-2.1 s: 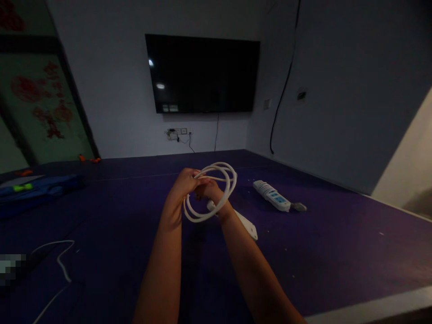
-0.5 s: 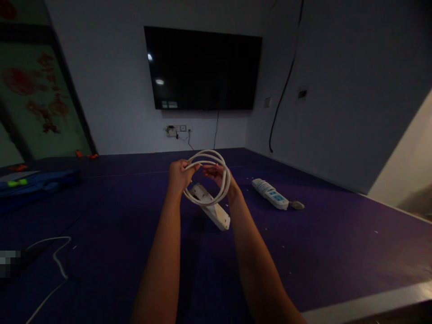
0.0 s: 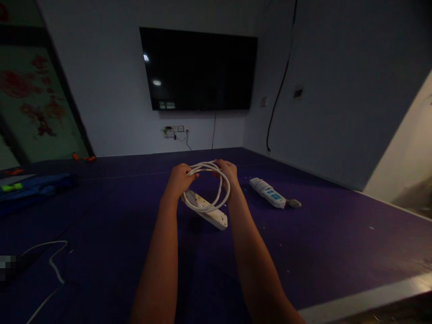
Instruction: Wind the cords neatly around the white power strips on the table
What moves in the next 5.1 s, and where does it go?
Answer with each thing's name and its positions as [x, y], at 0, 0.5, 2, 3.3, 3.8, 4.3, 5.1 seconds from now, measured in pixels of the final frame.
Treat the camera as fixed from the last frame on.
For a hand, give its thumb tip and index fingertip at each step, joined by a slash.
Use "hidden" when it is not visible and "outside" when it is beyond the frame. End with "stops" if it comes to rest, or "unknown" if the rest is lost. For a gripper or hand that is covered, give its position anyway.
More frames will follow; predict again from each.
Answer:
white power strip with looped cord: [209, 212] [207, 213] [206, 217] [207, 220] [208, 223] [213, 218] [212, 216]
left hand: [197, 175]/[195, 179] [192, 175]/[193, 179] [193, 181]/[184, 179] [191, 171]/[194, 169] [193, 179]/[196, 172] [193, 187]/[192, 177] [188, 163]/[196, 173]
right hand: [216, 161]/[217, 164] [215, 155]/[219, 154] [200, 172]/[198, 158] [197, 177]/[193, 163] [198, 174]/[197, 165] [201, 168]/[197, 154] [192, 168]/[192, 155]

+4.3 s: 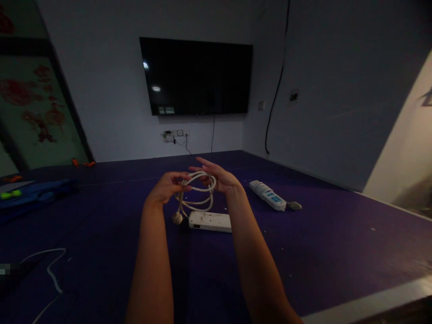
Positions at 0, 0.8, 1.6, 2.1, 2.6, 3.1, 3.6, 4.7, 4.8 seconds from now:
left hand: [192, 191]/[191, 181] [188, 167]/[196, 178] [195, 187]/[202, 185] [200, 184]/[189, 183] [199, 174]/[188, 176] [196, 178]/[191, 172] [193, 168]/[188, 168] [195, 166]/[190, 170] [197, 169]/[192, 171]
right hand: [200, 172]/[196, 159] [191, 172]/[191, 159] [212, 148]/[190, 161] [194, 164]/[189, 159] [203, 195]/[191, 164] [194, 175]/[193, 159] [201, 162]/[201, 150] [199, 156]/[203, 159] [201, 154]/[207, 158]

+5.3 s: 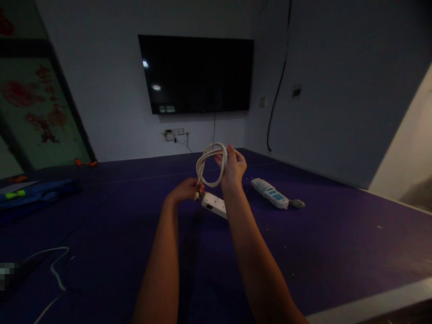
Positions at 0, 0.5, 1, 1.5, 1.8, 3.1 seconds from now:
white power strip with looped cord: [219, 207] [217, 216] [202, 250] [195, 258] [186, 246] [131, 211]
left hand: [207, 186]/[204, 193] [199, 188]/[196, 195] [200, 191]/[193, 200] [193, 191]/[188, 200] [183, 186]/[180, 193] unknown
right hand: [229, 144]/[231, 150] [243, 144]/[245, 151] [263, 145]/[262, 152] [252, 149]/[254, 158] [234, 159]/[238, 162] [131, 239]/[141, 205]

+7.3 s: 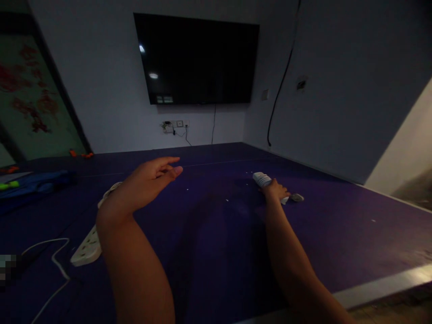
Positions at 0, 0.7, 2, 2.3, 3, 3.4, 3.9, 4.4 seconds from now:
white power strip with blue sockets: [270, 187] [268, 151] [201, 210] [197, 213] [186, 208] [186, 207] [196, 212] [190, 216]
left hand: [182, 170]/[181, 160] [169, 168]/[169, 158] [188, 220]/[196, 219] [190, 222]/[197, 221] [192, 221]/[192, 219] [194, 222]/[193, 215] [197, 229]/[198, 219] [186, 222]/[194, 223]
right hand: [260, 190]/[272, 183] [261, 151]/[266, 155] [206, 200]/[193, 210] unknown

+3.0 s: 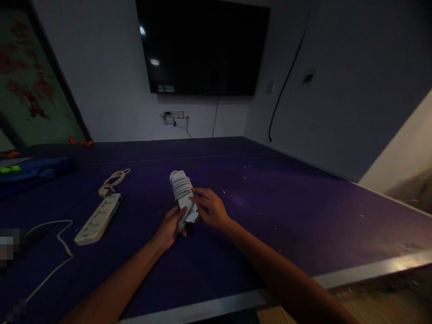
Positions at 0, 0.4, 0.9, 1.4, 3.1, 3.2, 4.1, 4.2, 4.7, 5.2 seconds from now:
white power strip with blue sockets: [184, 195] [184, 195] [193, 200] [187, 203] [183, 209] stops
left hand: [190, 209]/[190, 207] [191, 210]/[190, 204] [194, 217]/[195, 208] [183, 209]/[191, 211] [189, 211]/[193, 207] [189, 211]/[193, 208] [187, 209]/[188, 206] [187, 209]/[187, 207] [189, 212]/[187, 208] [187, 215]/[188, 209]
right hand: [199, 208]/[187, 201] [194, 214]/[185, 211] [222, 183]/[226, 181] [226, 177]/[228, 170] [231, 185]/[233, 182] [231, 186]/[232, 183] [226, 184]/[227, 188] [223, 182]/[226, 189] [196, 206]/[189, 193] [196, 206]/[194, 204]

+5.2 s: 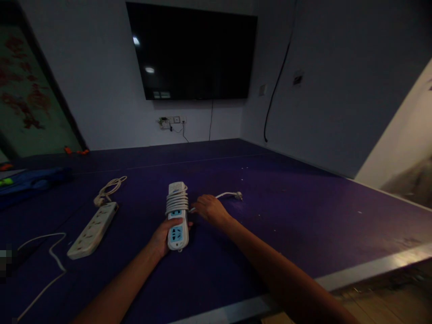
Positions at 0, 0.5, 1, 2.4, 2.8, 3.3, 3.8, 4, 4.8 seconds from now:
left hand: [184, 221]/[185, 214] [180, 216]/[181, 213] [180, 214]/[185, 213] [184, 215]/[187, 217] [187, 219]/[187, 217] [177, 218]/[184, 212] [173, 215]/[177, 208] [174, 215]/[180, 208] [177, 217]/[186, 212]
right hand: [193, 211]/[192, 209] [198, 204]/[196, 202] [208, 192]/[207, 191] [229, 183]/[224, 175] [232, 181]/[228, 174] [242, 177]/[236, 170] [248, 185]/[249, 187] [263, 184]/[259, 181] [267, 190]/[267, 182]

